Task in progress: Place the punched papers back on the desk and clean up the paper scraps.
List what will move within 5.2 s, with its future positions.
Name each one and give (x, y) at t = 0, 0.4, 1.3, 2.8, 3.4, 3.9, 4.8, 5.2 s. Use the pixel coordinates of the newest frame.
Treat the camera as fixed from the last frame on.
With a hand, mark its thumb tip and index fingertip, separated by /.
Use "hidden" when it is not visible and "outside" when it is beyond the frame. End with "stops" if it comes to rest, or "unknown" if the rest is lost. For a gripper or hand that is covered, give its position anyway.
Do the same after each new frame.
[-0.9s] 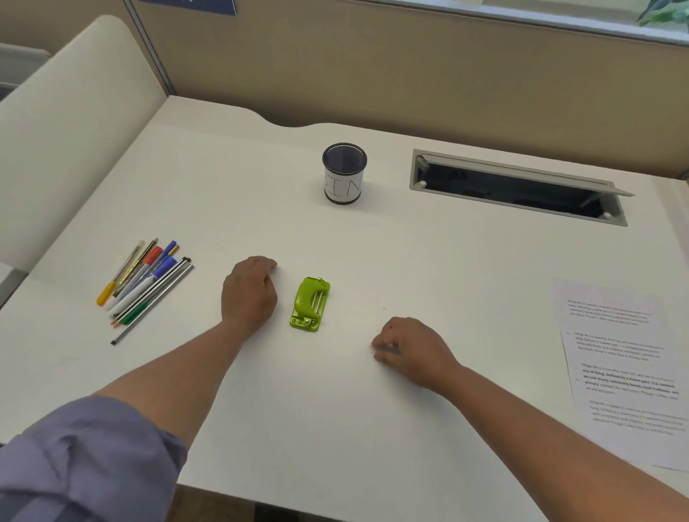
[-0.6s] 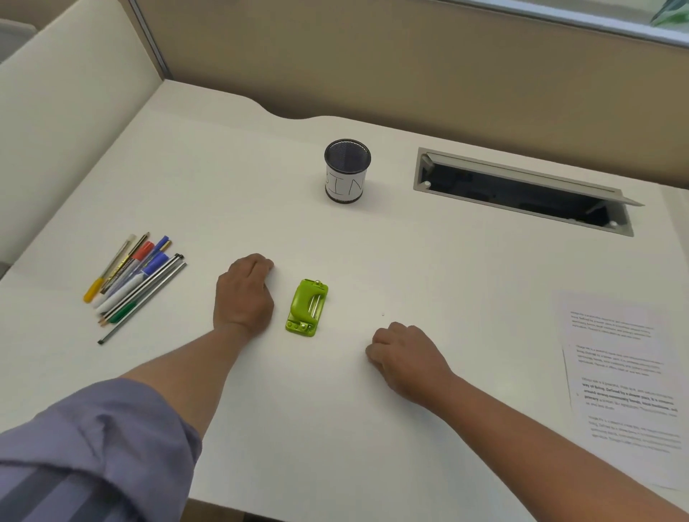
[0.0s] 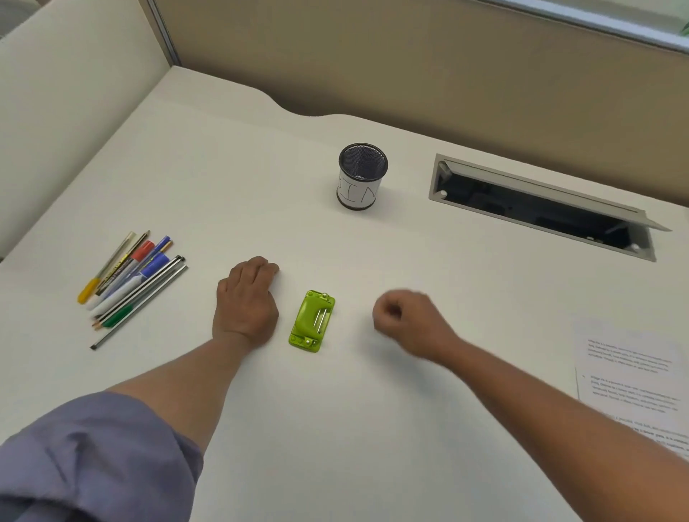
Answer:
right hand: (382, 312)/(383, 319) (374, 168)/(370, 177) (378, 166)/(367, 161) (406, 330)/(406, 334) (385, 204)/(387, 208) (372, 158)/(369, 163) (374, 163)/(362, 155) (375, 163)/(364, 154)

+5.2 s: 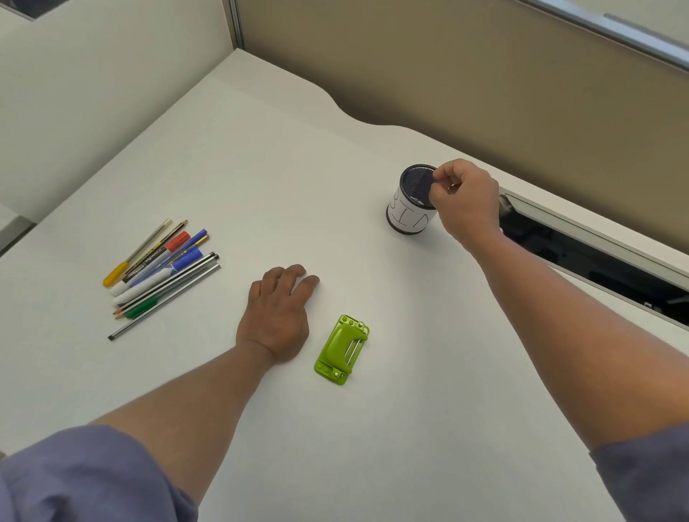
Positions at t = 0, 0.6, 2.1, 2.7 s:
green hole punch: (341, 349) (341, 349) (516, 287) (499, 278)
left hand: (292, 311)/(308, 285) (293, 309)/(309, 283) (500, 299)/(511, 274) (492, 290)/(495, 271)
right hand: (441, 191)/(431, 179) (370, 321)/(350, 298) (519, 293)/(536, 285) (507, 281)/(518, 273)

